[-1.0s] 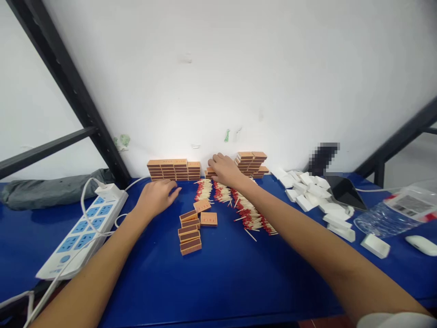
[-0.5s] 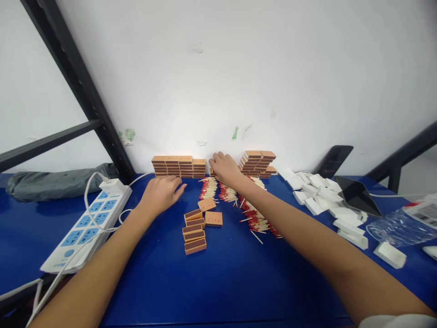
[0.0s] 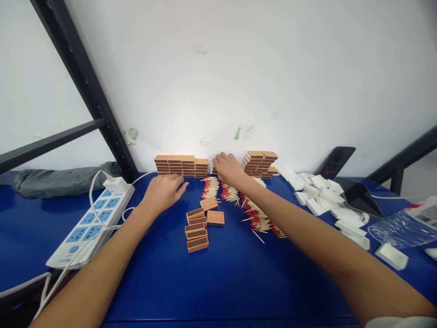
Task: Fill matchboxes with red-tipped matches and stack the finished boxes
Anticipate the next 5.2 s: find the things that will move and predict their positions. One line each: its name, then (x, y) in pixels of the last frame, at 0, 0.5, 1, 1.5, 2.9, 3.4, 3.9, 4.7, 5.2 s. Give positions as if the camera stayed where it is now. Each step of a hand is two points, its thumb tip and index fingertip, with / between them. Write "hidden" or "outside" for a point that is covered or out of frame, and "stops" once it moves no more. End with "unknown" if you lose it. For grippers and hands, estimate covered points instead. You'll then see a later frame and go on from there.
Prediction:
white matchbox tray: hidden hidden hidden hidden hidden hidden hidden (316, 207) (245, 222)
bunch of orange matchbox sleeves: (216, 169) (205, 176) (179, 197) (183, 194) hidden hidden (174, 194) stops
orange matchbox sleeve: (197, 223) (197, 223) (197, 223) (197, 223) (197, 223) (196, 231) (203, 228) (192, 241) hidden
orange matchbox sleeve: (216, 218) (216, 218) (216, 218) (216, 218) (201, 204) (183, 206) stops
left hand: (186, 183)/(178, 188) (179, 176)/(175, 177) (183, 177)/(176, 181) (190, 196)/(181, 189) (205, 210)/(201, 206) (208, 228)/(199, 213) (210, 243)/(202, 229) (189, 245)/(196, 244) (235, 241)/(230, 216)
right hand: (221, 169)/(216, 164) (209, 181)/(206, 170) (200, 174)/(200, 171) (240, 177)/(239, 181) (240, 210)/(240, 214) (251, 203)/(251, 208) (294, 180)/(294, 184) (310, 212)/(315, 205) (253, 233)/(251, 217)

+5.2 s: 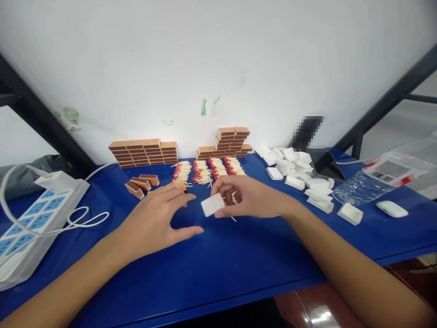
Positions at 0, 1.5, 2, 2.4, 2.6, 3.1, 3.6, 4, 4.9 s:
white matchbox tray: (212, 205) (202, 226) (207, 230) (197, 224) (196, 224) (200, 233) (198, 229) (201, 231) (170, 204)
orange matchbox sleeve: (179, 185) hidden (150, 209) (150, 209) (150, 209) (150, 209) (150, 209) (150, 209) hidden
left hand: (201, 227)/(197, 201) (187, 218)/(174, 211) (203, 241)/(194, 231) (194, 235)/(187, 225) (192, 233)/(185, 224) (197, 244)/(186, 235) (197, 240)/(187, 232) (198, 242)/(188, 233) (170, 213)/(157, 211)
right hand: (216, 216)/(216, 199) (207, 189)/(207, 192) (174, 193)/(177, 192) (174, 190)/(176, 189) (174, 189)/(176, 190) (179, 192)/(183, 192) (178, 186)/(182, 187) (184, 186)/(187, 188) (183, 185)/(186, 189)

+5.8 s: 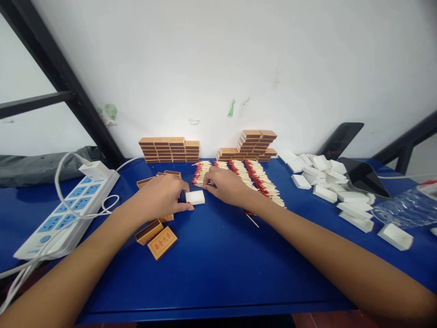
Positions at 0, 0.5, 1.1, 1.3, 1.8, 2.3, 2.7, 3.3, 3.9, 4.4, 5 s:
right hand: (205, 185)/(207, 188) (202, 184)/(203, 186) (196, 193)/(198, 194) (203, 183)/(205, 185) (208, 185)/(210, 187) (207, 183)/(206, 187) (200, 189)/(199, 190) (205, 192)/(205, 193) (205, 185)/(203, 187) (207, 181)/(206, 185) (207, 182)/(207, 184)

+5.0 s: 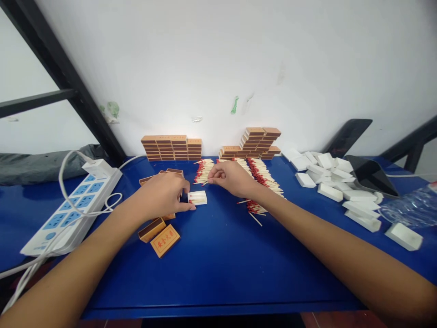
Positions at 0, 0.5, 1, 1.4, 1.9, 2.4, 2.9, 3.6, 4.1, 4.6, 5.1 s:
right hand: (209, 180)/(209, 183) (210, 183)/(211, 186) (201, 184)/(200, 186) (202, 184)/(200, 186) (203, 183)/(203, 185) (199, 190)/(200, 194) (205, 182)/(203, 185) (208, 181)/(210, 184) (201, 187)/(203, 191) (207, 183)/(207, 185) (207, 182)/(206, 185)

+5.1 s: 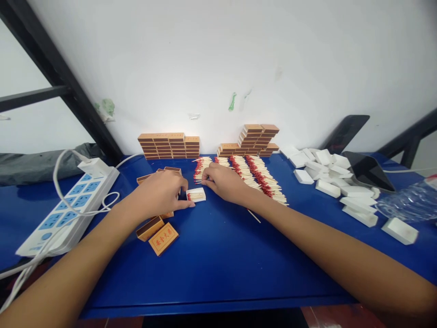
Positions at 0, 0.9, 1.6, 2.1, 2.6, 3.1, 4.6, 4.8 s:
right hand: (205, 180)/(204, 183) (203, 183)/(203, 186) (205, 179)/(204, 182) (202, 178)/(203, 181) (198, 187)/(200, 190) (204, 180)/(202, 182) stops

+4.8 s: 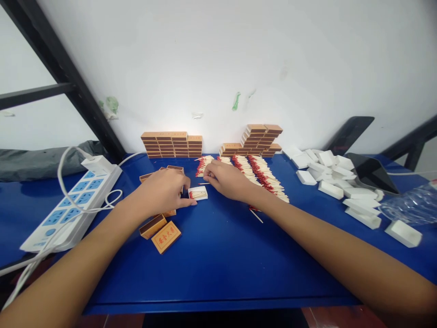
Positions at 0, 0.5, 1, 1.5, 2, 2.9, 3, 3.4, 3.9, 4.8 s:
right hand: (208, 177)/(208, 180) (209, 177)/(206, 179) (208, 180)/(209, 184) (207, 183)/(210, 185) (203, 187)/(204, 189) (202, 182)/(204, 186) (206, 175)/(206, 177) (208, 177)/(209, 179) (209, 179)/(211, 181) (207, 177)/(207, 180)

